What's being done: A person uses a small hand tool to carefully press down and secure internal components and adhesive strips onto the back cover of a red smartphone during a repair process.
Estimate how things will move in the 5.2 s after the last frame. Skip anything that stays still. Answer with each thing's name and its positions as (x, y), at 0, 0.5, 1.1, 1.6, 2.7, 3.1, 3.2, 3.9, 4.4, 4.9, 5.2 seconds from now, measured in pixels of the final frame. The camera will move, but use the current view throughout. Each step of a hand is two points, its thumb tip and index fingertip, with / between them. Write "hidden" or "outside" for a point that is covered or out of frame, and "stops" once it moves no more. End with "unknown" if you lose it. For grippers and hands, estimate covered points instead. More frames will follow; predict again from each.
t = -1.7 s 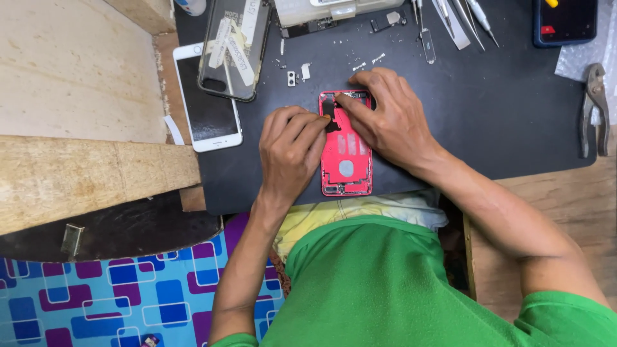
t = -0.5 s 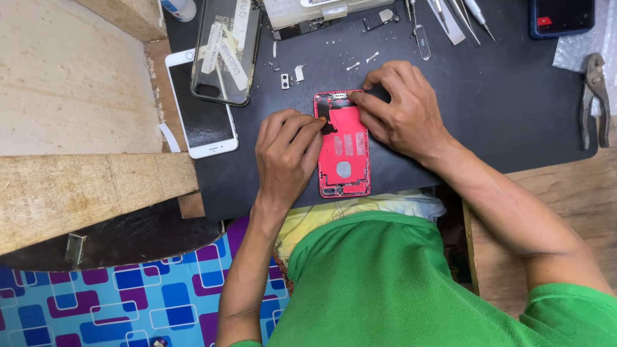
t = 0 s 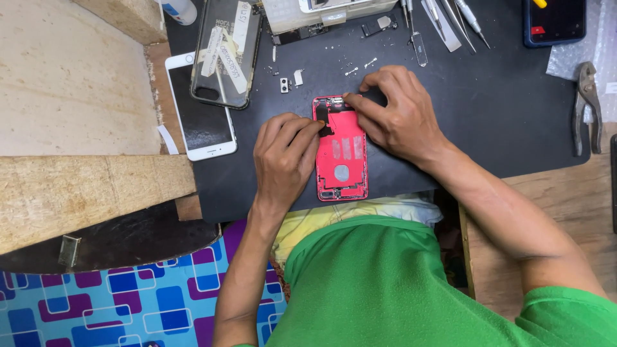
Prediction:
left hand: (315, 127)/(319, 123) (315, 126)/(319, 123) (315, 127)/(320, 123) (316, 128)/(320, 125) (319, 140)/(326, 104) stops
right hand: (355, 103)/(349, 95) (353, 102)/(344, 94) (343, 105)/(331, 96) (340, 112)/(321, 101) (351, 102)/(335, 95) (351, 104)/(335, 98) (351, 105)/(334, 98) (352, 108)/(337, 103) (360, 97)/(351, 95) (362, 99)/(355, 101) (368, 93)/(361, 93)

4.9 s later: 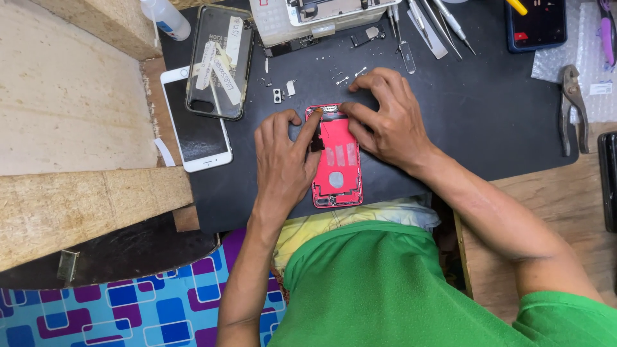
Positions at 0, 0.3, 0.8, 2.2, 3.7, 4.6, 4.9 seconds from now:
right hand: (352, 109)/(346, 111) (358, 102)/(351, 103) (360, 108)/(352, 110) (335, 114)/(329, 109) (349, 106)/(340, 104) (361, 104)/(350, 105) (356, 108)/(348, 110)

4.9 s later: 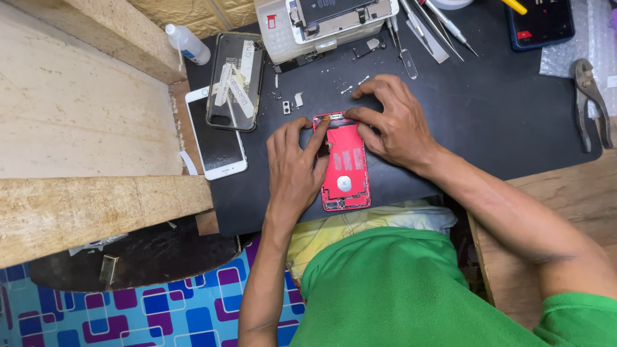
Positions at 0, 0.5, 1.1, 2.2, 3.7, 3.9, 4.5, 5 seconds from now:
silver screwdriver with red cap: (449, 26) (449, 26) (449, 26) (449, 26) (444, 20) (448, 23) (386, 115) (366, 135)
left hand: (327, 147)/(327, 121) (327, 149)/(324, 123) (321, 151)/(322, 134) (320, 155)/(321, 134) (353, 214)/(310, 161) (351, 214)/(309, 161) (355, 216)/(310, 144) (355, 214)/(309, 144)
right hand: (359, 114)/(352, 117) (352, 111)/(355, 108) (348, 111)/(354, 108) (342, 111)/(348, 108) (445, 35)/(452, 27) (454, 30)/(457, 24) (368, 117)/(387, 113) (349, 130)/(363, 134)

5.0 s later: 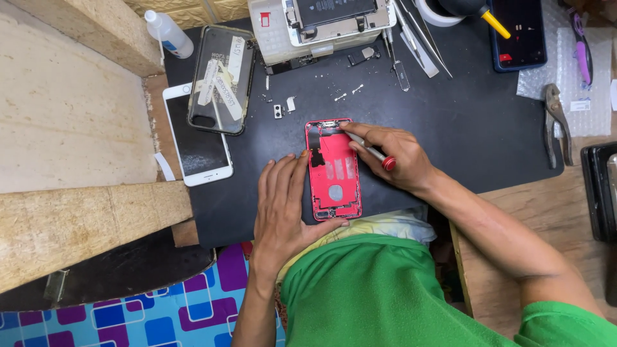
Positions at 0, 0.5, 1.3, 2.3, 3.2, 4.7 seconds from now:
silver screwdriver with red cap: (366, 147) (365, 147) (356, 146) (352, 147) (356, 147) (377, 131)
right hand: (348, 140)/(362, 145) (347, 142)/(360, 146) (341, 143)/(355, 146) (337, 143)/(349, 148) (340, 143)/(354, 148) (357, 127)/(373, 130)

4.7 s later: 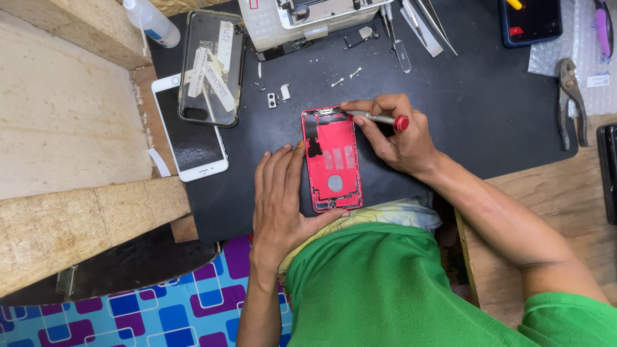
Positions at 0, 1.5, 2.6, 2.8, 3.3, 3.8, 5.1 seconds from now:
silver screwdriver with red cap: (375, 118) (406, 92) (380, 16) (377, 20) (376, 27) (379, 40) (371, 36)
left hand: (349, 215)/(302, 144) (348, 216)/(308, 148) (353, 210)/(304, 148) (354, 209)/(303, 146) (355, 206)/(308, 146) (353, 207)/(304, 148) (311, 160)/(311, 150)
right hand: (354, 114)/(371, 116) (384, 96)/(406, 86) (360, 31)/outside (360, 32)/outside (361, 33)/outside (381, 30)/outside (366, 45)/(358, 36)

